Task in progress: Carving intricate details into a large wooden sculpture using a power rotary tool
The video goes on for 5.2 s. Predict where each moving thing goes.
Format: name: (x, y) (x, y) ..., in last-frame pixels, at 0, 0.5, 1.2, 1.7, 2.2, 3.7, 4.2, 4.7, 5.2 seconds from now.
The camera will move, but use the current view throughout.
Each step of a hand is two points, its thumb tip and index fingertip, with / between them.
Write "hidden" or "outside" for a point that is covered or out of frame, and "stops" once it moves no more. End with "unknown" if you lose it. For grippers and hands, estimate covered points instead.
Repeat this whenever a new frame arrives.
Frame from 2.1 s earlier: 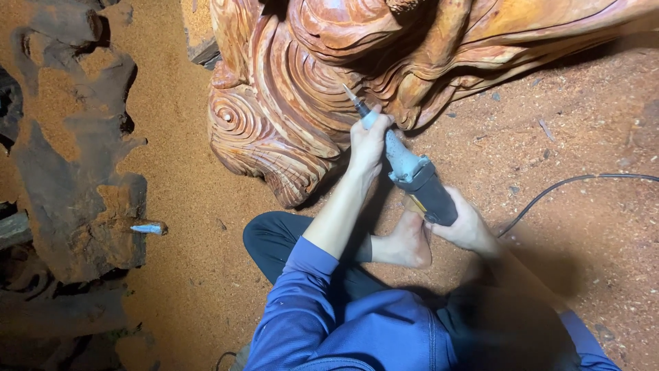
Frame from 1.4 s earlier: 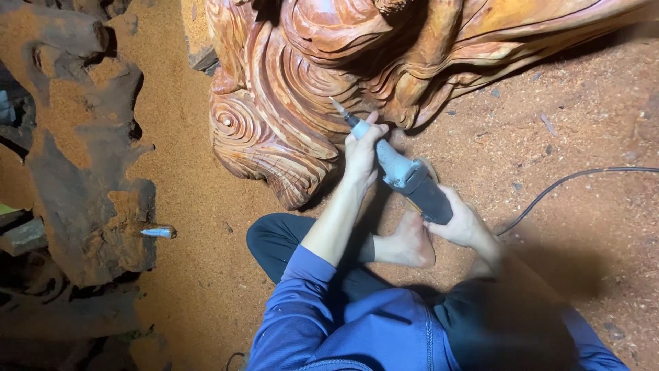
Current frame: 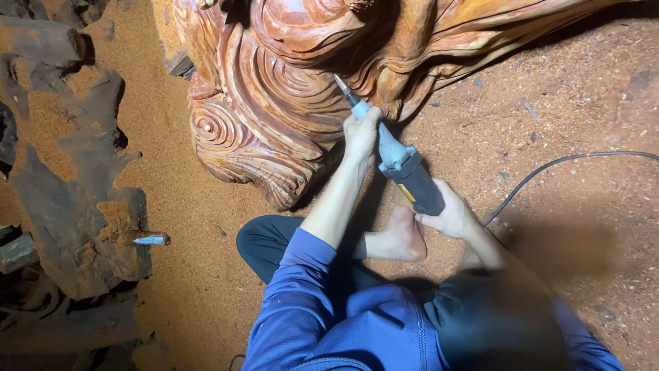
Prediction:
light blue and black corded rotary carving tool: (396, 158) (399, 156) (403, 157) (406, 152) (414, 153) (387, 172) (372, 178) (375, 178) (384, 176)
left hand: (382, 111)/(376, 106) (385, 109)/(381, 113) (380, 110)/(367, 96) (387, 105)/(378, 96) (395, 105)/(390, 97) (337, 133)/(341, 123) (330, 128)/(337, 100) (338, 128)/(341, 109) (349, 125)/(355, 116)
right hand: (413, 218)/(423, 180) (414, 217)/(425, 179) (431, 215)/(435, 171) (430, 213)/(437, 172) (430, 212)/(445, 170) (438, 245)/(443, 195) (407, 257)/(416, 209) (407, 257)/(417, 211) (405, 247)/(424, 207)

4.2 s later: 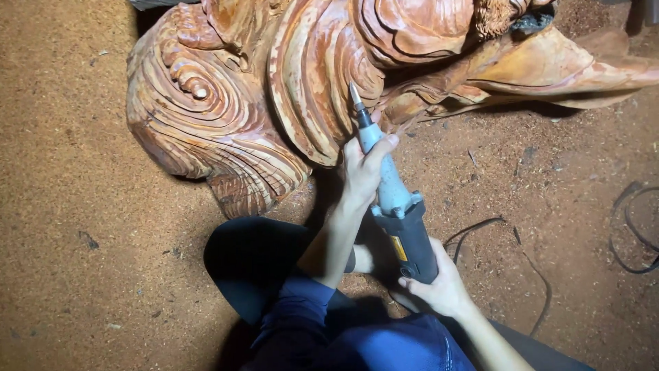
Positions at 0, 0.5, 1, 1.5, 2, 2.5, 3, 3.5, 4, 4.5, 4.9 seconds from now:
light blue and black corded rotary carving tool: (395, 202) (398, 202) (403, 202) (394, 196) (397, 193) (424, 175) (422, 165) (424, 162) (432, 164) (434, 159) (436, 181)
left hand: (391, 141)/(379, 112) (395, 143)/(386, 123) (418, 144)/(403, 135) (398, 139)/(394, 144) (404, 136)/(396, 144) (403, 123)/(386, 95) (401, 106)/(390, 90) (405, 100)/(400, 110) (411, 96)/(405, 90) (425, 84)/(420, 92) (406, 114)/(396, 86)
right hand: (406, 285)/(414, 237) (407, 285)/(415, 239) (392, 274)/(412, 235) (389, 265)/(406, 229) (388, 263)/(408, 226) (444, 246)/(461, 196) (444, 237)/(460, 188) (443, 239)/(462, 187) (451, 246)/(472, 192) (446, 251)/(470, 198) (479, 282)/(485, 215)

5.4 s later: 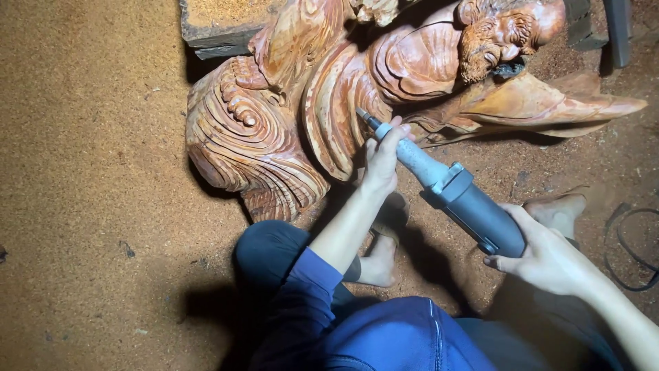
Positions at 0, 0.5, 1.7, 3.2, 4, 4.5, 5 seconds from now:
light blue and black corded rotary carving tool: (441, 179) (453, 181) (457, 171) (429, 218) (419, 220) (403, 218) (404, 216)
left hand: (402, 128)/(398, 120) (418, 122)/(405, 112) (420, 114)/(423, 118) (438, 172)/(422, 161) (428, 174)/(417, 178) (414, 163)/(401, 172) (414, 160)/(403, 168)
right hand: (497, 266)/(498, 208) (508, 273)/(516, 193) (509, 263)/(518, 187) (435, 278)/(449, 239) (421, 272)/(432, 235) (407, 291)/(414, 252) (406, 288)/(413, 251)

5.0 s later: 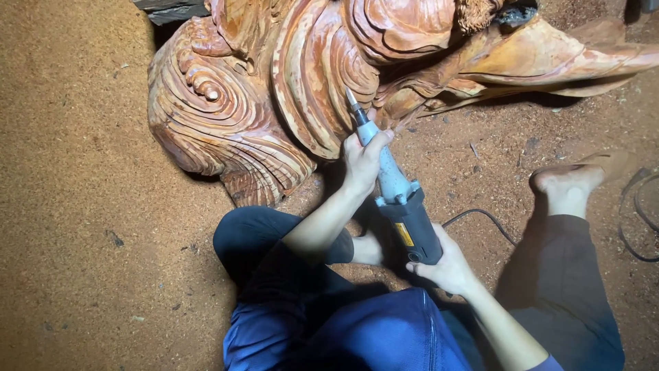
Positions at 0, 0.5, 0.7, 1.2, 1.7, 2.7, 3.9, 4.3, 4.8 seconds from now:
left hand: (396, 124)/(386, 134) (403, 137)/(393, 148) (394, 130)/(388, 132) (398, 130)/(392, 132) (405, 138)/(395, 144) (399, 135)/(378, 118) (415, 143)/(408, 145) (404, 133)/(386, 115) (389, 124)/(376, 108)
right hand: (406, 268)/(414, 226) (401, 268)/(413, 230) (401, 266)/(413, 225) (396, 263)/(410, 223) (397, 262)/(410, 224) (389, 253)/(400, 213) (398, 240)/(409, 202) (404, 237)/(411, 195) (405, 244)/(411, 202)

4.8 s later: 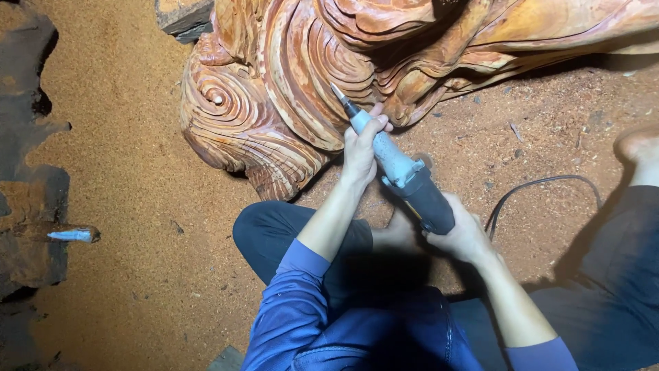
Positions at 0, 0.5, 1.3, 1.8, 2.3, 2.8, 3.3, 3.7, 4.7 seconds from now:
light blue and black corded rotary carving tool: (403, 171) (398, 171) (399, 174) (400, 176) (401, 177) (405, 176) (405, 173) (430, 173) (402, 165)
left hand: (384, 117)/(377, 101) (380, 117)/(377, 105) (384, 122)/(378, 105) (388, 125)/(391, 126) (387, 126)/(389, 125) (393, 121)/(394, 121) (391, 117)/(391, 113) (448, 121)/(438, 105) (382, 114)/(383, 115)
right hand: (419, 238)/(431, 194) (409, 236)/(420, 193) (408, 238)/(421, 196) (407, 236)/(425, 197) (404, 235)/(424, 198) (414, 234)/(427, 199) (419, 231)/(431, 189) (444, 250)/(435, 207) (411, 220)/(422, 202)

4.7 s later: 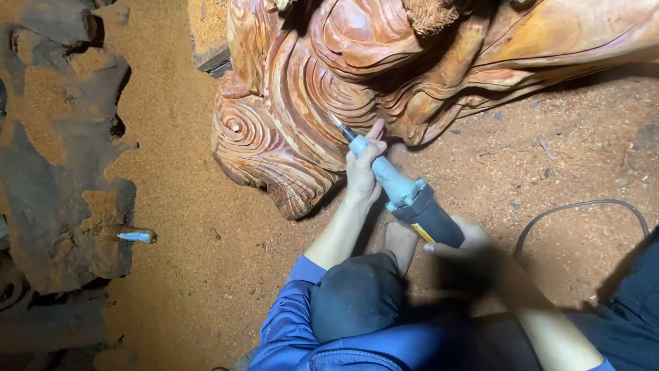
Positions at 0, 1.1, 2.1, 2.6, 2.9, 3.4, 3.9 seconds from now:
light blue and black corded rotary carving tool: (406, 194) (416, 191) (419, 185) (420, 182) (417, 180) (418, 185) (416, 188)
left hand: (383, 146)/(385, 147) (390, 140)/(385, 125) (396, 142)/(399, 142) (395, 139)/(398, 142) (389, 138)/(392, 139) (390, 142)/(393, 145) (394, 148)/(395, 152)
right hand: (416, 248)/(430, 230) (422, 241)/(438, 221) (432, 231)/(444, 210) (443, 229)/(452, 204) (442, 229)/(452, 203) (438, 231)/(448, 206) (434, 236)/(443, 211)

